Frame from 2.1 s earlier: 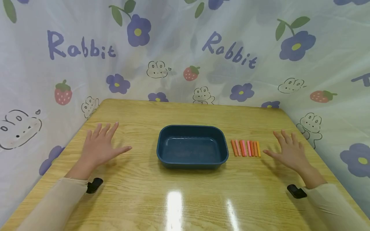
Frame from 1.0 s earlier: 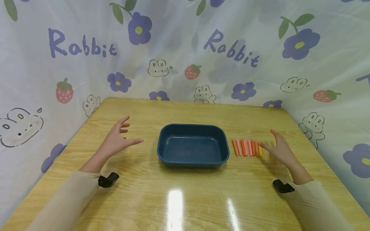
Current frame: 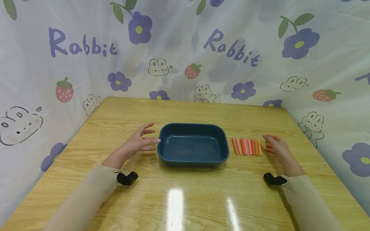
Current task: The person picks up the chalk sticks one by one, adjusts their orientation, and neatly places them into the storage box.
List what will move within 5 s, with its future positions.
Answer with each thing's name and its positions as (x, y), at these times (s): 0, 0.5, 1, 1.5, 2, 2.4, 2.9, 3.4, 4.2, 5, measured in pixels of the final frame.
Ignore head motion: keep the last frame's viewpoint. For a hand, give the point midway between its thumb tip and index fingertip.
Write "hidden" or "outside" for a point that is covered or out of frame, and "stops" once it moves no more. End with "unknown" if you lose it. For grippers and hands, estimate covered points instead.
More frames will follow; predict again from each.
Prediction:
yellow chalk stick: (260, 148) (260, 148) (259, 148) (262, 146) (260, 140) (253, 135) (242, 131) (231, 126) (213, 123) (193, 124)
left hand: (149, 132) (153, 135) stops
right hand: (261, 135) (256, 144) (255, 147) (256, 143) (256, 138) (249, 132) (239, 129) (228, 125) (209, 120) (187, 122)

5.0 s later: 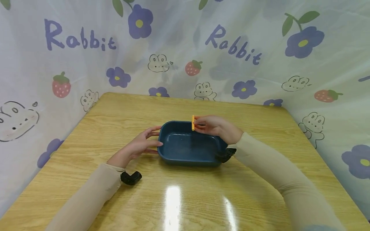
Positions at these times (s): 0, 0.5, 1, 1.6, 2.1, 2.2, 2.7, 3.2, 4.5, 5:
yellow chalk stick: (193, 123) (180, 127) (174, 134) (169, 141) stops
right hand: (187, 120) (173, 125) (168, 133) (163, 140) (163, 138) (163, 136) (167, 129) (178, 131) (221, 137) (238, 141)

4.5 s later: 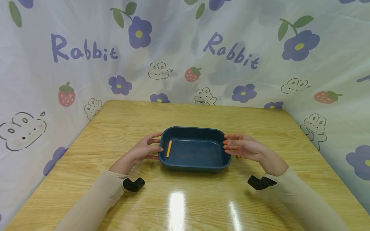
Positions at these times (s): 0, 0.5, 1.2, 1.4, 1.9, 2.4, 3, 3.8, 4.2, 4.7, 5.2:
orange chalk stick: (251, 146) (251, 146) (251, 146) (251, 146) (251, 146) (254, 151) (255, 150) (244, 140) (237, 135) (226, 131) (216, 129)
right hand: (221, 141) (238, 145) (255, 145) (257, 146) (253, 146) (251, 147) (253, 145) (243, 136) (236, 130) (225, 126) (214, 124)

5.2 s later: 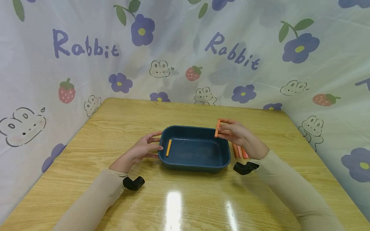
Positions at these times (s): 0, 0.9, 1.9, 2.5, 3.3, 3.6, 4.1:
orange chalk stick: (217, 128) (197, 127) (178, 133) (173, 142) (171, 146) stops
right hand: (214, 124) (191, 124) (171, 132) (165, 143) (167, 137) (169, 132) (179, 129)

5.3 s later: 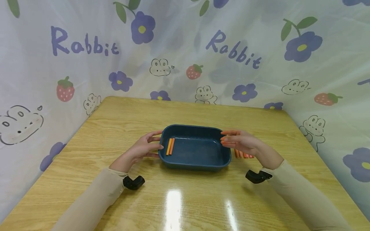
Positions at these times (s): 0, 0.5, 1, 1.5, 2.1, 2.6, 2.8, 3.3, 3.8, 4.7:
red-orange chalk stick: (252, 157) (252, 157) (252, 157) (252, 157) (251, 150) (253, 149) (252, 147) (247, 141) (241, 135) (226, 125)
right hand: (219, 136) (234, 137) (245, 140) (249, 144) (247, 147) (248, 145) (249, 143) (244, 137) (238, 132) (223, 122)

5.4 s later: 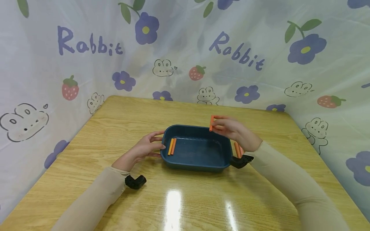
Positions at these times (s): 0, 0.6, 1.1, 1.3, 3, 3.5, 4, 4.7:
red-orange chalk stick: (212, 123) (200, 125) (189, 130) (187, 133) (177, 146) stops
right hand: (207, 120) (194, 122) (183, 129) (180, 132) (176, 133) (187, 133) (206, 138) (224, 141)

